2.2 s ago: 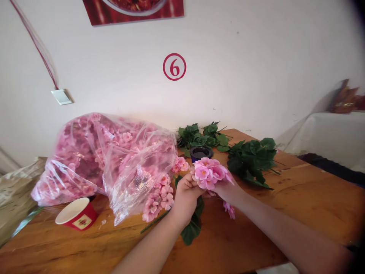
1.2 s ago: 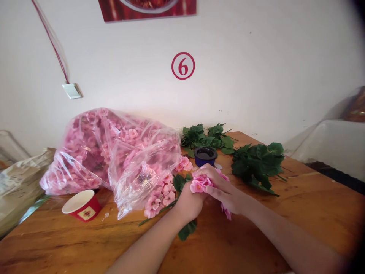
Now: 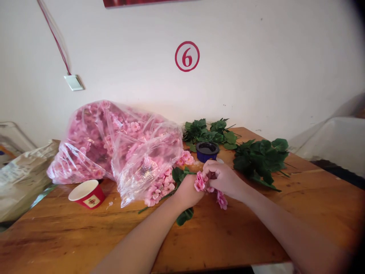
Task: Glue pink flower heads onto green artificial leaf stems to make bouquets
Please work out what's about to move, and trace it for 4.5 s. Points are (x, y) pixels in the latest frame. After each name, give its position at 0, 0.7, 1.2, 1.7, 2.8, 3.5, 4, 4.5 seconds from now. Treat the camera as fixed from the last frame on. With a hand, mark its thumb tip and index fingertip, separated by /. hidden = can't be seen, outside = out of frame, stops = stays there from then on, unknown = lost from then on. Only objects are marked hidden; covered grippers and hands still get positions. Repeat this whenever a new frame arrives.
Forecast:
green leafy stem with pink blossoms: (187, 213) (187, 213) (187, 213) (187, 213) (187, 213) (195, 192) (192, 194) (196, 192)
pink flower head: (201, 182) (198, 182) (201, 186) (199, 181) (220, 160) (216, 163) stops
left hand: (208, 187)/(209, 191) (213, 194)/(209, 197) (210, 198)/(208, 200) unknown
right hand: (206, 183)/(206, 182) (206, 182)/(212, 190) (211, 186)/(210, 193) (205, 186)/(200, 184) (220, 154)/(225, 161) (214, 157)/(220, 163) stops

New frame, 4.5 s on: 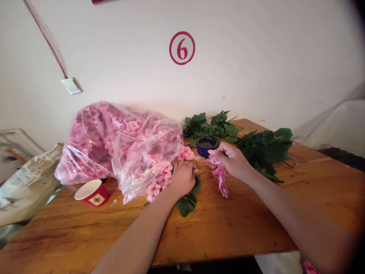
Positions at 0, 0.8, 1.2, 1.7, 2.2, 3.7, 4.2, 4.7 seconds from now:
pink flower head: (214, 157) (202, 134) (197, 137) (201, 137) (208, 152) (208, 160) (210, 166) (207, 165)
left hand: (196, 171)/(196, 171) (196, 176)/(194, 181) stops
right hand: (213, 151)/(219, 157) (197, 131)/(203, 134) (194, 134)/(198, 137) (197, 132)/(203, 137) (204, 146)/(212, 152) (203, 154)/(211, 160) (209, 172)/(209, 172) (204, 171)/(208, 172)

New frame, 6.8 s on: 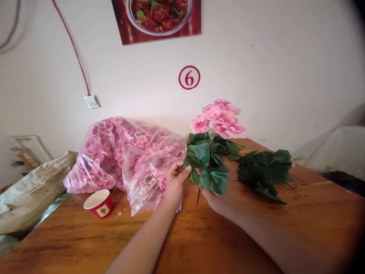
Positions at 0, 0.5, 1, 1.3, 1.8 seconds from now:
green leafy stem with pink blossoms: (212, 151) (206, 152) (198, 156) (201, 152) (195, 160)
left hand: (191, 168)/(187, 166) (192, 171)/(187, 174) (193, 171)/(188, 176) (192, 172)/(189, 175) (189, 172)/(189, 167)

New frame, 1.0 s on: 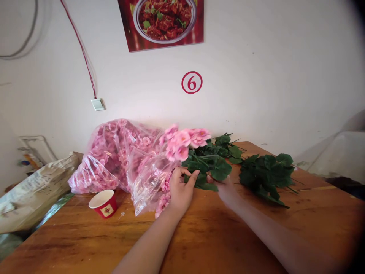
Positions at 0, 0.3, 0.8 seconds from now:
left hand: (196, 172)/(191, 177) (195, 173)/(192, 177) (192, 174)/(192, 169)

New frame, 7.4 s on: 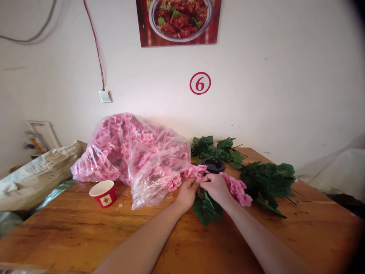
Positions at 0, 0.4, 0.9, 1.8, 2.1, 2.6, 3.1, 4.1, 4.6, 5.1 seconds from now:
pink flower head: (197, 171) (196, 172) (202, 176) (193, 172) (199, 174) (203, 176) (198, 179) (201, 180) (213, 157) (211, 156)
left hand: (201, 179)/(199, 189) (196, 177)/(197, 190) (202, 182)/(203, 190) (198, 181)/(201, 187) (200, 186)/(202, 189) (203, 189)/(204, 193) (202, 191)/(202, 192) (202, 188)/(200, 195) (204, 191)/(202, 195) (203, 192)/(203, 195)

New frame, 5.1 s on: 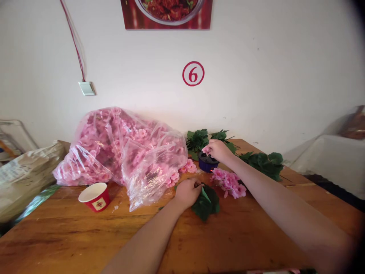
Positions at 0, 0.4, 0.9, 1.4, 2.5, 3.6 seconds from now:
pink flower head: (207, 150) (213, 151) (217, 156) (217, 170) (217, 176) (212, 179)
right hand: (210, 150)/(208, 154) (215, 149)/(212, 153) (217, 154)/(217, 157) (219, 169)/(218, 170) (214, 180)/(214, 179) (216, 187)/(215, 187)

